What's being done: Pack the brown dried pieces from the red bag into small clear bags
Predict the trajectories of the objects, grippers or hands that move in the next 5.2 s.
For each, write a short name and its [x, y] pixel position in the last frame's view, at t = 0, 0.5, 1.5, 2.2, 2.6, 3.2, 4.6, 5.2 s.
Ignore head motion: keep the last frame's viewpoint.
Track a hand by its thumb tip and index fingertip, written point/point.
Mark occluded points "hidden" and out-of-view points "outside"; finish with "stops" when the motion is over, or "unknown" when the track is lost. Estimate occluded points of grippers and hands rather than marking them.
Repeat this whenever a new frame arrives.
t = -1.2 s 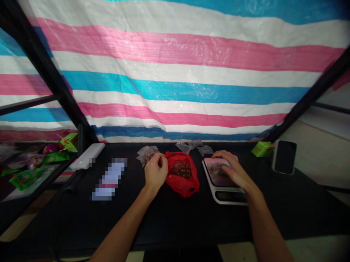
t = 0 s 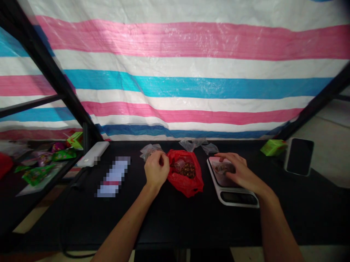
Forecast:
small clear zip bag of dried pieces: [221, 168] [178, 160] [166, 156] [174, 161] [171, 159] [210, 154] [223, 163] [194, 160]
small clear scoop cup: [179, 164] [181, 165] [184, 166] [179, 152] [185, 157] [183, 165] stops
left hand: [164, 155]/[167, 158] [182, 167]/[177, 148] [171, 158]/[167, 148] [179, 162]/[178, 153] [175, 159]/[174, 150] [175, 161]/[177, 147] [182, 164]/[185, 157] [170, 155]/[176, 153]
right hand: [229, 172]/[216, 156] [182, 159]/[181, 149] [183, 169]/[178, 165] [186, 158]/[176, 149] [185, 160]/[181, 151] [211, 156]/[202, 151] [227, 172]/[213, 150] [195, 163]/[186, 148]

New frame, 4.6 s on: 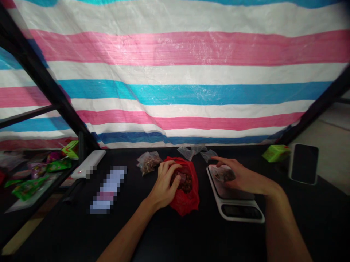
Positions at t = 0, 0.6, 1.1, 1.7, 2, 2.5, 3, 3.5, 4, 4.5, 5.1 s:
small clear zip bag of dried pieces: [223, 174] [192, 171] [191, 177] [200, 170] [222, 174] [227, 177] [225, 173] [223, 173] [201, 164] [182, 178] [180, 179]
left hand: [179, 176]/[183, 168] [168, 167]/[173, 164] [166, 166]/[172, 164] [166, 165]/[172, 165] [169, 167]/[175, 168] [168, 167]/[174, 171] [168, 167]/[174, 173] [166, 167]/[173, 172] [181, 180]/[183, 173] [178, 177]/[182, 168] [175, 172]/[181, 173]
right hand: [228, 184]/[213, 159] [193, 174]/[184, 158] [190, 181]/[180, 164] [203, 173]/[190, 163] [230, 173]/[216, 160] [236, 168]/[223, 155] [227, 182]/[217, 161] [225, 182]/[217, 162] [200, 165]/[199, 154] [187, 179]/[182, 171] [188, 172]/[189, 169]

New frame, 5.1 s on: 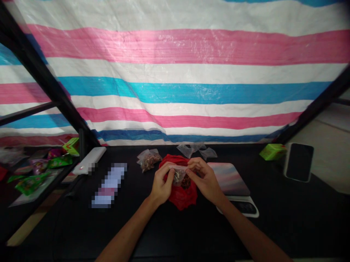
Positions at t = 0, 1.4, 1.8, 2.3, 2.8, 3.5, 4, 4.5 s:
small clear zip bag of dried pieces: [179, 175] [182, 175] [183, 175] [183, 176] [182, 174] [148, 160] [147, 166] [147, 166]
small clear zip bag: [208, 153] [208, 153] [208, 153] [208, 153] [208, 153] [208, 153] [206, 151] [177, 168]
left hand: [174, 169]/[181, 169] [177, 169]/[180, 172] [179, 172]/[181, 171] [181, 173]/[182, 172] [174, 167]/[175, 169] [150, 159]/[150, 153] [162, 164]/[165, 158] [178, 172]/[180, 158]
right hand: [187, 169]/[188, 166] [187, 168]/[187, 162] [186, 170]/[188, 161] [185, 171]/[186, 162] [185, 171]/[184, 158] [211, 152]/[212, 147] [211, 153]/[207, 146] [180, 172]/[178, 167]

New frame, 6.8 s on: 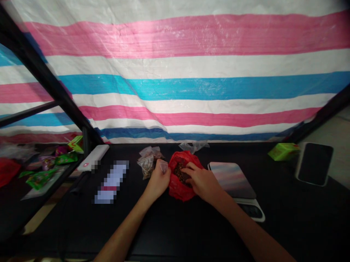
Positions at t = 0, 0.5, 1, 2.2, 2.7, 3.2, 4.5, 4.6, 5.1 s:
small clear zip bag: [164, 167] [165, 165] [172, 170] [175, 174] [174, 175] [174, 177] [168, 172] [166, 172] [166, 169]
small clear scoop cup: [186, 173] [185, 171] [182, 166] [179, 171] [178, 172] [180, 174] [186, 165] [188, 167] [184, 171]
left hand: [170, 167]/[168, 167] [174, 164]/[169, 159] [179, 173]/[176, 160] [181, 176]/[180, 167] [181, 176]/[178, 165] [181, 179]/[180, 167] [174, 175]/[170, 169] [172, 174]/[169, 168] [173, 174]/[171, 166]
right hand: [188, 181]/[181, 172] [184, 175]/[182, 166] [184, 171]/[180, 159] [186, 174]/[176, 168] [183, 176]/[175, 169] [180, 179]/[174, 170] [192, 169]/[184, 162] [194, 169]/[185, 163] [188, 174]/[184, 168]

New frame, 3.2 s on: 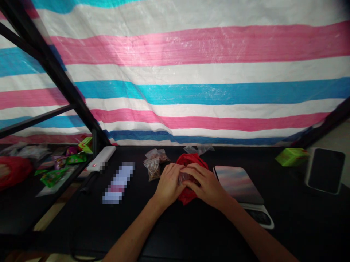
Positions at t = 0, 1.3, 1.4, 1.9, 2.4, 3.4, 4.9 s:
small clear zip bag: [181, 178] [175, 173] [173, 172] [172, 169] [172, 169] [173, 172] [171, 182]
small clear scoop cup: [186, 176] [191, 168] [193, 169] [189, 173] [191, 173] [195, 176] [188, 177]
left hand: [187, 180]/[186, 169] [180, 177]/[175, 171] [177, 176]/[174, 170] [179, 176]/[176, 168] [180, 174]/[177, 168] [183, 180]/[179, 166] [178, 167]/[176, 166]
right hand: [186, 180]/[180, 171] [198, 171]/[189, 164] [199, 172]/[190, 165] [193, 177]/[189, 170] [196, 178]/[189, 172] [200, 180]/[192, 174] [192, 183]/[185, 175]

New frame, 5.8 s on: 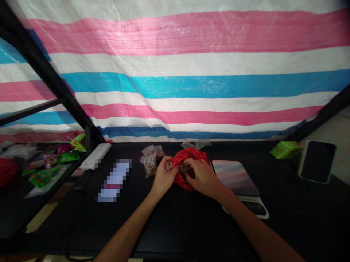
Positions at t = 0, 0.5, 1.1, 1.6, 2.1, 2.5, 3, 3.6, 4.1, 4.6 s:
small clear zip bag: [169, 166] [165, 163] [175, 170] [175, 170] [175, 170] [167, 165] stops
small clear scoop cup: [186, 168] [189, 162] [181, 166] [180, 166] [183, 163] [192, 164] [195, 169] [191, 171] [187, 172] [188, 168]
left hand: [180, 164]/[175, 161] [172, 161]/[163, 152] [179, 170]/[177, 160] [183, 170]/[178, 162] [184, 169]/[177, 160] [174, 161]/[167, 156] [178, 170]/[168, 159] [179, 173]/[172, 160] [177, 167]/[168, 155] [178, 171]/[172, 158]
right hand: [187, 174]/[184, 167] [191, 168]/[189, 159] [188, 172]/[178, 163] [190, 169]/[180, 162] [191, 166]/[183, 158] [198, 166]/[191, 161] [200, 171]/[194, 167] [196, 176]/[192, 170] [192, 176]/[188, 170] [192, 173]/[187, 164]

